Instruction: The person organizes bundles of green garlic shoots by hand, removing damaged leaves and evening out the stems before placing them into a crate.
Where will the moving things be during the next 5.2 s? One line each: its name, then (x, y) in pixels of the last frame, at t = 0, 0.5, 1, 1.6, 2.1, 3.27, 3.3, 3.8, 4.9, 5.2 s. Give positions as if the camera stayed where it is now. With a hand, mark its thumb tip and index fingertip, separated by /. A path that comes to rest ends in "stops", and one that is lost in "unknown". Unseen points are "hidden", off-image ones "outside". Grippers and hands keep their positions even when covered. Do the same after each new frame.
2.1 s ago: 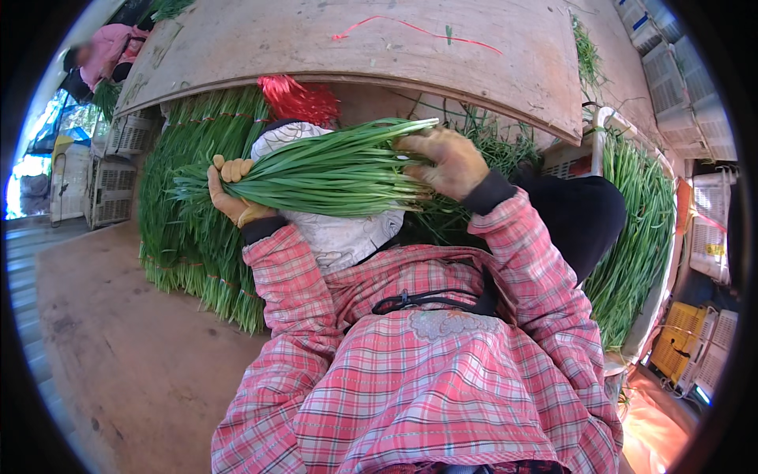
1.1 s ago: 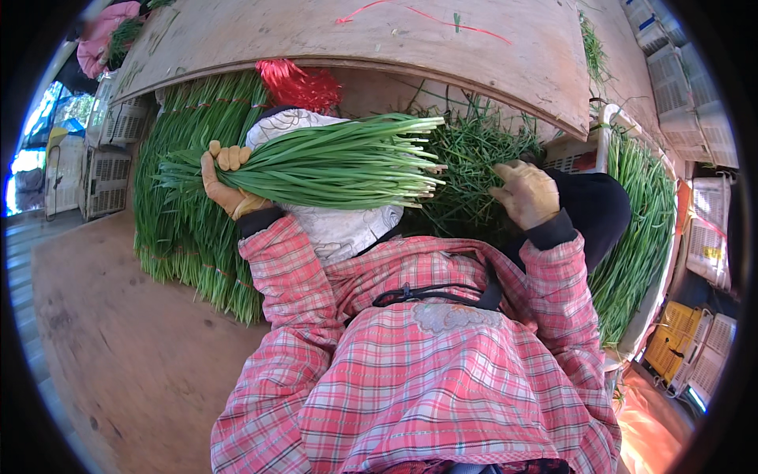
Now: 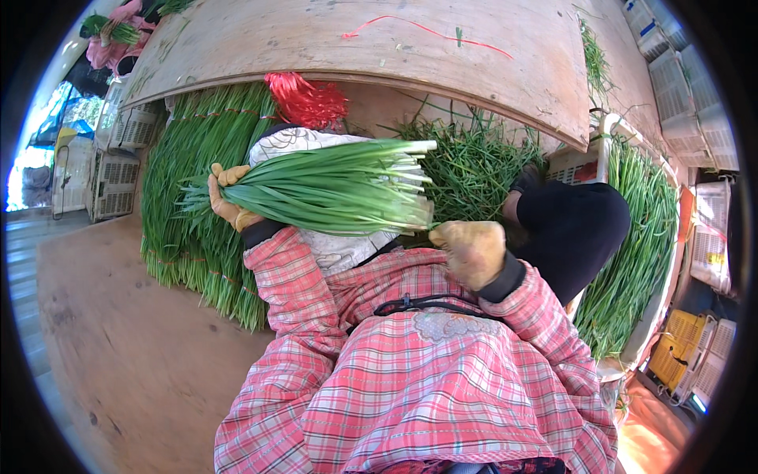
bunch of green garlic shoots: (322, 187) (321, 184) (320, 186) (317, 173) (292, 156) (319, 165) stops
left hand: (211, 176)/(213, 169) (216, 169)/(223, 182) (220, 166)/(226, 187) (201, 163)/(206, 154) (202, 156)/(205, 154) (215, 174)/(224, 171) (215, 175)/(224, 169) (220, 157)/(228, 147) (221, 161)/(229, 148) (226, 153)/(234, 145)
right hand: (441, 242)/(437, 235) (398, 180)/(387, 156) (496, 205)/(499, 197) (409, 188)/(412, 183) (436, 161)/(443, 155) (420, 191)/(429, 159) (415, 189)/(424, 155) (431, 111)/(430, 127) (392, 164)/(394, 154) (416, 163)/(417, 147)

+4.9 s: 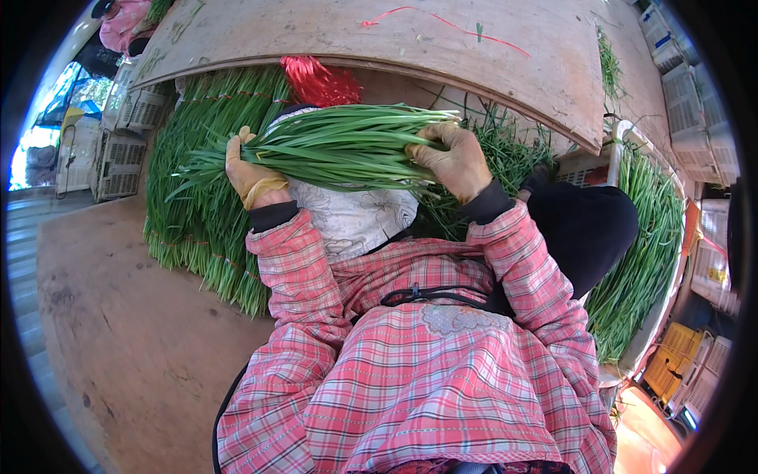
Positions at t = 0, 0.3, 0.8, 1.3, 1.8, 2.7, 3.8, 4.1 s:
bunch of green garlic shoots: (332, 148) (335, 148) (335, 153) (330, 151) (327, 149) (306, 155) (325, 152) (333, 137)
left hand: (234, 140)/(242, 128) (239, 132)/(248, 125) (239, 141)/(246, 132) (236, 144)/(243, 134) (244, 136)/(248, 131) (252, 140)/(262, 138) (244, 156)/(250, 153) (248, 152)/(254, 147)
right hand: (410, 152)/(412, 143) (432, 153)/(435, 137) (542, 170)/(552, 168) (422, 178)/(416, 166) (417, 172)/(416, 158) (345, 167)/(349, 179) (459, 226)/(447, 217) (460, 144)/(456, 127)

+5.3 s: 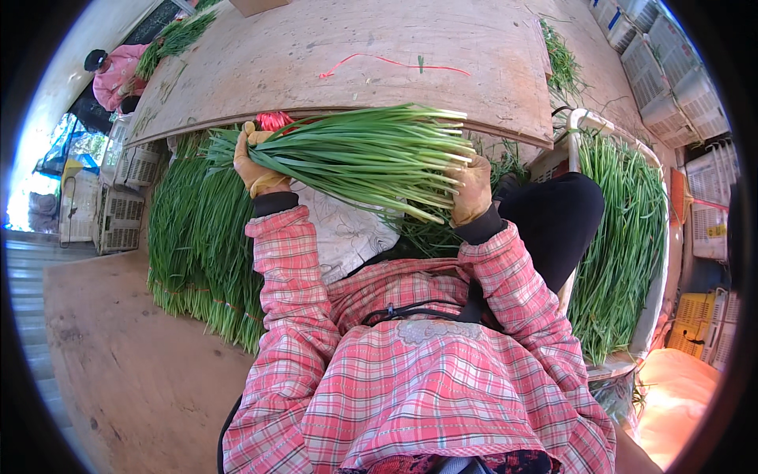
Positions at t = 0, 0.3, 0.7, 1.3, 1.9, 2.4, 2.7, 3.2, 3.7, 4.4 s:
bunch of green garlic shoots: (346, 156) (329, 147) (309, 174) (307, 180) (305, 185) (304, 183) (302, 193) (322, 180) (317, 183) (328, 184)
left hand: (242, 131)/(247, 132) (230, 141)/(235, 138) (217, 159)/(220, 166) (215, 164)/(220, 177) (215, 165)/(221, 178) (210, 166)/(219, 184) (216, 160)/(220, 175) (225, 146)/(231, 170) (223, 145)/(226, 166) (234, 142)/(237, 147)
right hand: (444, 161)/(435, 145) (498, 164)/(484, 154) (429, 167)/(434, 144) (421, 206)/(425, 188) (404, 204)/(408, 195) (469, 198)/(483, 191) (379, 248)/(370, 235) (392, 196)/(388, 177) (444, 186)/(439, 173) (402, 175)/(392, 179)

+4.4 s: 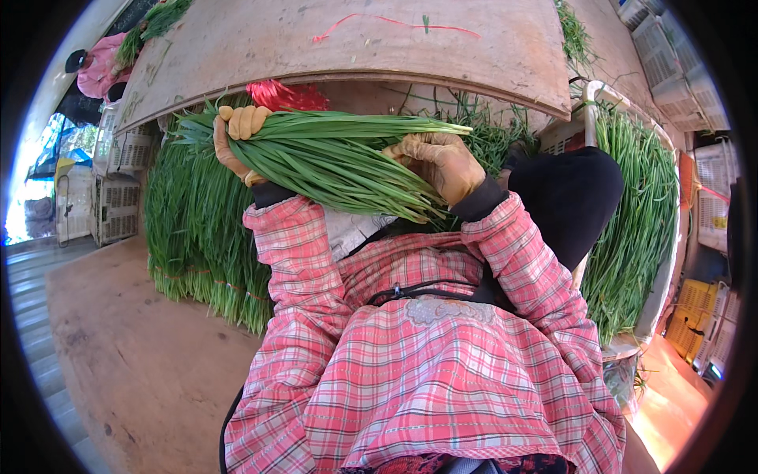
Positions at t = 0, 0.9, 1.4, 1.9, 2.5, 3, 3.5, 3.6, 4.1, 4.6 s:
bunch of green garlic shoots: (326, 156) (300, 171) (283, 169) (278, 172) (280, 178) (279, 176) (277, 184) (271, 188) (279, 190) (271, 176)
left hand: (219, 118)/(222, 123) (209, 205)/(192, 171) (167, 168)/(176, 178) (164, 189)/(172, 189) (148, 195)/(160, 195) (149, 178)/(160, 190) (143, 186)/(157, 196) (137, 196)/(152, 201) (139, 185)/(148, 196) (128, 196)/(143, 192)
right hand: (408, 144)/(397, 148) (391, 167)/(389, 156) (393, 160)/(400, 155) (504, 148)/(502, 155) (432, 154)/(431, 157) (435, 165)/(437, 157) (439, 177)/(443, 175) (482, 173)/(483, 167) (409, 157)/(413, 151) (490, 169)/(502, 173)

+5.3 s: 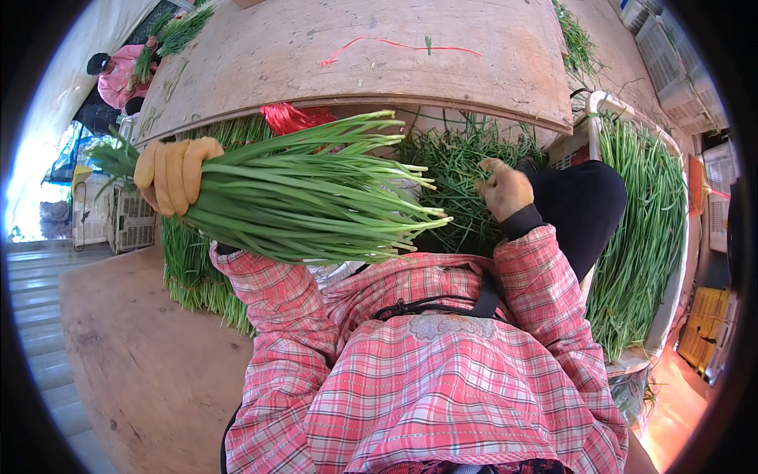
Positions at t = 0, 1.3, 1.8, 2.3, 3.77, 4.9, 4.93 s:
bunch of green garlic shoots: (284, 196) (468, 120) (460, 122) (450, 120) (463, 94) (292, 151) (291, 151)
left hand: (146, 187)/(160, 199) (413, 137)/(466, 151) (456, 155)/(472, 155) (467, 157)/(473, 159) (447, 202)/(446, 172) (314, 258)/(317, 226) (313, 260)/(316, 229)
right hand: (480, 184)/(483, 169) (498, 83)/(468, 85) (478, 144)/(474, 134) (453, 197)/(456, 181) (446, 163)/(454, 144) (405, 143)/(398, 117) (396, 148)/(389, 125)

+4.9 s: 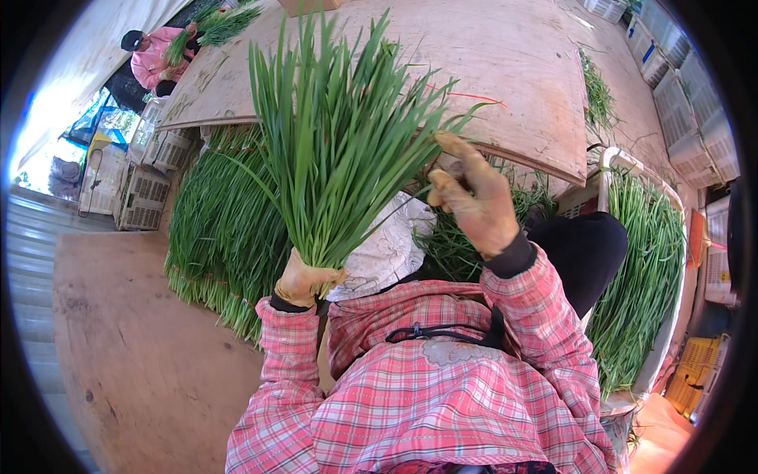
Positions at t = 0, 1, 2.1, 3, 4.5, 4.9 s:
bunch of green garlic shoots: (332, 166) (339, 182) (377, 172) (390, 196) stops
left hand: (336, 273)/(342, 244) (335, 277)/(335, 248) (334, 273)/(340, 240) (308, 223)/(322, 200) (308, 221)/(325, 205) (309, 219)/(334, 205)
right hand: (437, 181)/(432, 160) (403, 165)/(403, 154) (495, 133)/(494, 114) (470, 192)/(483, 181) (509, 170)/(505, 172) (444, 133)/(448, 127)

